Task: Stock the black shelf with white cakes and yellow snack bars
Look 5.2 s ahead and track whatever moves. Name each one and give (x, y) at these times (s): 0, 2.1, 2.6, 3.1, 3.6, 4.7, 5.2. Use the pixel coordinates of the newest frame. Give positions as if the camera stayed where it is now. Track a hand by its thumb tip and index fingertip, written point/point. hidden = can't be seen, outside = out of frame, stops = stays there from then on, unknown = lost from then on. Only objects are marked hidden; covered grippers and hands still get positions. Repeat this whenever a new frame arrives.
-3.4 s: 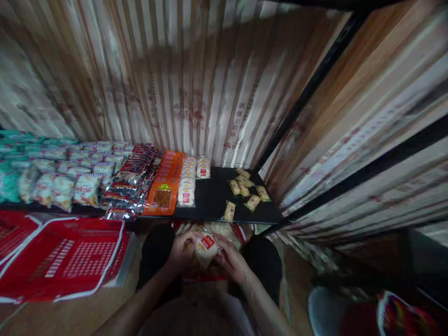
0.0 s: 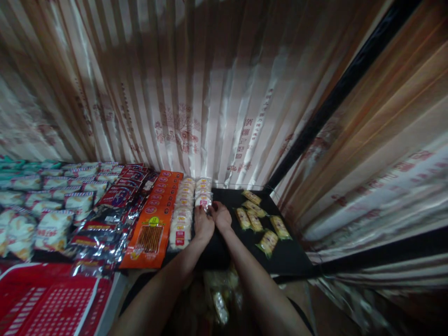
round white cake in clear wrapper with red label: hidden (191, 286) (196, 307) (192, 300) (207, 263) (205, 220) (204, 212)
left hand: (209, 217)/(205, 206) (184, 305)/(188, 292) (192, 321)/(191, 282) (187, 301)/(189, 292) (203, 266)/(202, 264) (208, 243)/(203, 227) (205, 232)/(201, 219)

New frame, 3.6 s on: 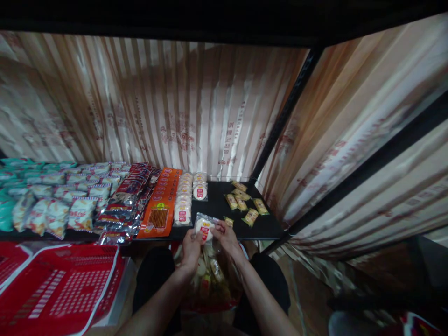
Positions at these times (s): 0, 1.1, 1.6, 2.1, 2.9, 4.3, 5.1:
round white cake in clear wrapper with red label: (204, 230) (202, 204) (201, 200) (201, 198) stops
left hand: (202, 231)/(201, 231) (205, 219)/(201, 209) (203, 212)/(199, 203) (202, 211)/(200, 201) (203, 215)/(204, 206) (189, 283)/(185, 268) (189, 279)/(185, 267)
right hand: (211, 228)/(212, 223) (209, 202)/(207, 200) (208, 197)/(206, 194) (207, 195)/(207, 192) (208, 203)/(207, 199) (188, 269)/(184, 263) unknown

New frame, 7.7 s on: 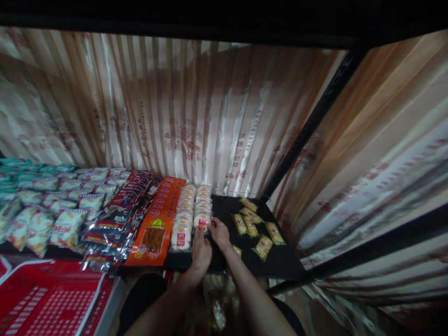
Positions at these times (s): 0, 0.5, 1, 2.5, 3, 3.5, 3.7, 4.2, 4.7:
round white cake in clear wrapper with red label: hidden hidden hidden hidden (201, 299) (200, 300) (204, 303) (211, 296) (213, 300)
left hand: (204, 241)/(204, 228) (205, 241)/(203, 229) (202, 251)/(207, 241) unknown
right hand: (210, 225)/(208, 221) (209, 224)/(211, 216) (209, 238)/(208, 230) (212, 290)/(210, 281) (206, 318)/(202, 284) (212, 323)/(204, 286) (219, 318)/(212, 285) unknown

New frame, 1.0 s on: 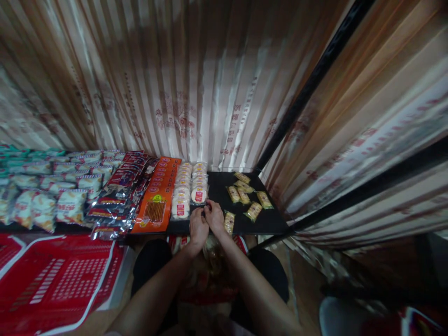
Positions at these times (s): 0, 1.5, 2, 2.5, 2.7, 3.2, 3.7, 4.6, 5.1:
round white cake in clear wrapper with red label: hidden hidden (202, 256) (201, 256) (204, 258) (210, 252) (211, 254) (206, 221) (204, 204)
right hand: (207, 208)/(206, 201) (211, 248)/(209, 242) (206, 267)/(203, 244) (212, 270)/(204, 246) (217, 266)/(211, 244) unknown

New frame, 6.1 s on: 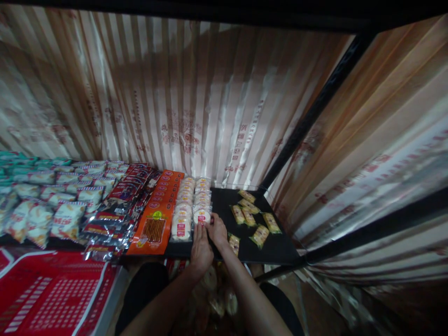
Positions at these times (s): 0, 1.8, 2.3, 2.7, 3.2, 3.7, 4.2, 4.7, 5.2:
round white cake in clear wrapper with red label: hidden (212, 285) (217, 298) (213, 321) (201, 281) (205, 246) (206, 230) (200, 224) (201, 222)
left hand: (206, 247)/(204, 227) (207, 303)/(211, 278) (205, 306)/(209, 285) (203, 302)/(206, 272) (199, 278)/(196, 272) (199, 260)/(195, 244) (205, 253)/(205, 234) (202, 248)/(202, 230) (203, 248)/(202, 230)
right hand: (207, 223)/(209, 217) (211, 286)/(209, 275) (221, 293)/(217, 282) (212, 302)/(209, 295) (207, 282)/(208, 269) (213, 247)/(215, 245) (215, 229)/(214, 229) (209, 223)/(208, 221) (208, 224)/(209, 216)

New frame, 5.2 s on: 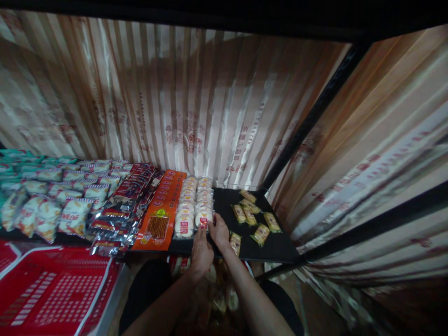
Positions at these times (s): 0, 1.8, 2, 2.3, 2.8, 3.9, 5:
round white cake in clear wrapper with red label: hidden (225, 291) (220, 292) (218, 289) (212, 280) (204, 253) (205, 227)
right hand: (211, 222)/(211, 215) (231, 299)/(230, 281) (223, 301)/(222, 281) (217, 290)/(216, 274) (213, 276)/(212, 268) (212, 257)/(214, 257) (213, 228)/(213, 222)

